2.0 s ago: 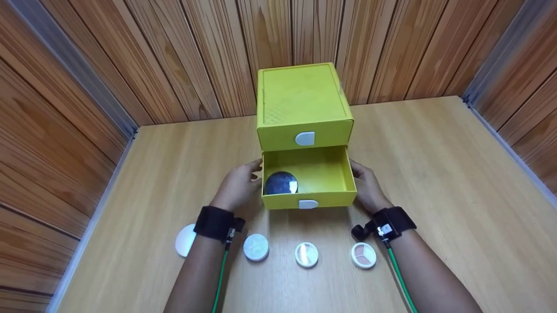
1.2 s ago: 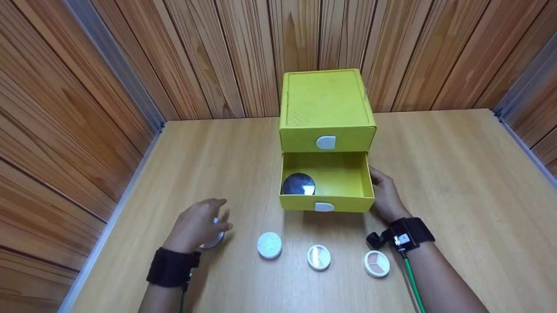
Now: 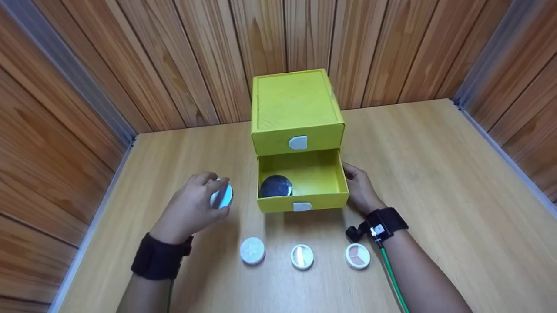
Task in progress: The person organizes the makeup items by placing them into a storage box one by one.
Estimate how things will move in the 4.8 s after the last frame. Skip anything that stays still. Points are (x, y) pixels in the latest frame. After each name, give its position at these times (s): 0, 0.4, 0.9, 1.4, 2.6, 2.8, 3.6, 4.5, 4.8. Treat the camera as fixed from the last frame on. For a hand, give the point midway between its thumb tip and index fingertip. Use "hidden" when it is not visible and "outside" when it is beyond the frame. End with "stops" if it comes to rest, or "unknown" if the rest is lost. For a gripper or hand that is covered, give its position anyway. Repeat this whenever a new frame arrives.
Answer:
large iridescent round compact: (219, 196) (256, 172) (309, 169) (329, 176) (339, 184) (323, 184) stops
left hand: (233, 195) (272, 174) (322, 173) (330, 182) (336, 176) (326, 172) (264, 200) (265, 215) (266, 214)
right hand: (337, 167) (337, 168) (337, 169) (336, 167) (337, 167) (337, 167) (337, 168) (353, 202) (350, 208)

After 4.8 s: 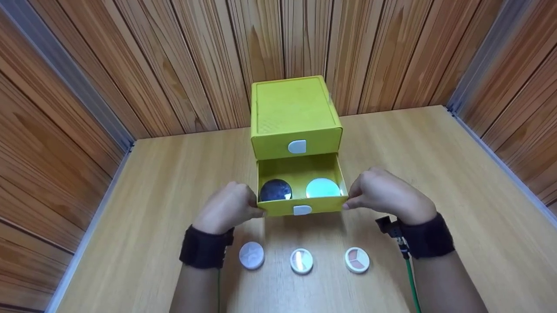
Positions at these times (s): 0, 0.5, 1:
yellow drawer with white handle: (301, 188) (301, 183) (299, 174)
left hand: (265, 218) (267, 206) (264, 187)
right hand: (349, 210) (348, 195) (343, 177)

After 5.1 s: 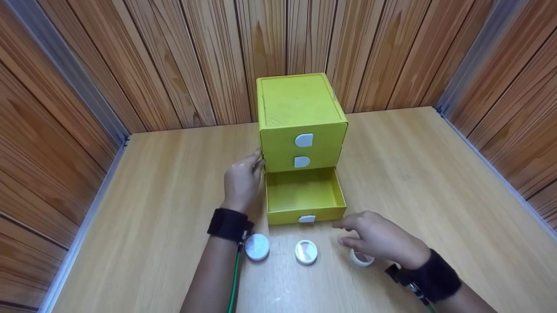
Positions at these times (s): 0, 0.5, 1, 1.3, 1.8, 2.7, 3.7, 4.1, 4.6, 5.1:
round three-shade makeup palette: (362, 256) (362, 253) (351, 246) (326, 230) (291, 206) (276, 205) stops
right hand: (340, 235) (360, 254) (351, 246) (323, 232) (289, 209) (274, 207) (279, 205) (277, 205) (264, 244) (263, 254)

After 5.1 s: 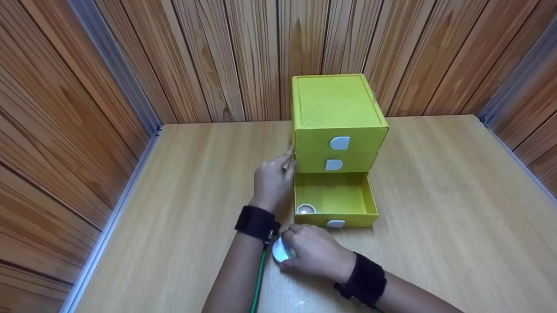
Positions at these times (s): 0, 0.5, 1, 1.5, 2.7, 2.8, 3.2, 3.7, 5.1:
small iridescent round jar: (284, 250) (295, 255) (309, 242) (325, 210) (332, 197) (331, 198) (331, 202) (332, 207) (335, 210)
right hand: (289, 256) (295, 256) (307, 241) (324, 210) (332, 195) (331, 196) (330, 202) (329, 208) (340, 203)

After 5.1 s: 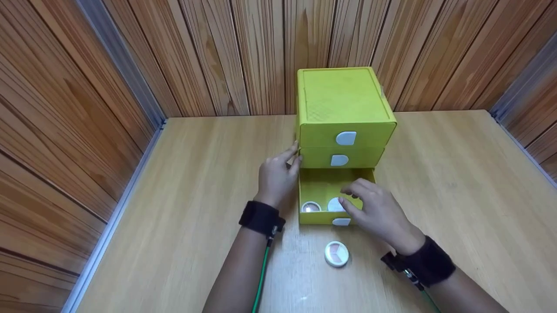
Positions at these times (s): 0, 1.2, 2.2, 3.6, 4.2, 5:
round three-shade makeup palette: (337, 254) (337, 253) (339, 244) (359, 196) (360, 204) (362, 207)
right hand: (345, 199) (335, 245) (337, 244) (359, 200) (367, 208) (368, 205)

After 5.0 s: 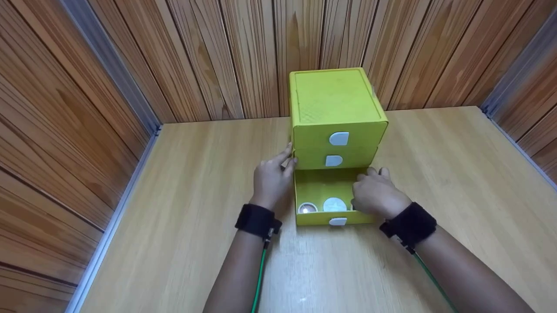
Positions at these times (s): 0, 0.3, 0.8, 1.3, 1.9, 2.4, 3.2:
yellow drawer with white handle: (336, 200) (336, 200) (336, 200) (336, 200) (335, 200) (334, 191) (330, 180)
round three-shade makeup palette: (356, 206) (358, 207) (374, 202) (374, 202) (374, 202) (374, 202) hidden
left hand: (299, 152) (298, 152) (299, 155) (305, 210) (303, 223) (301, 208) (301, 184)
right hand: (363, 204) (362, 202) (376, 173) (384, 213) (384, 221) (380, 204) (371, 180)

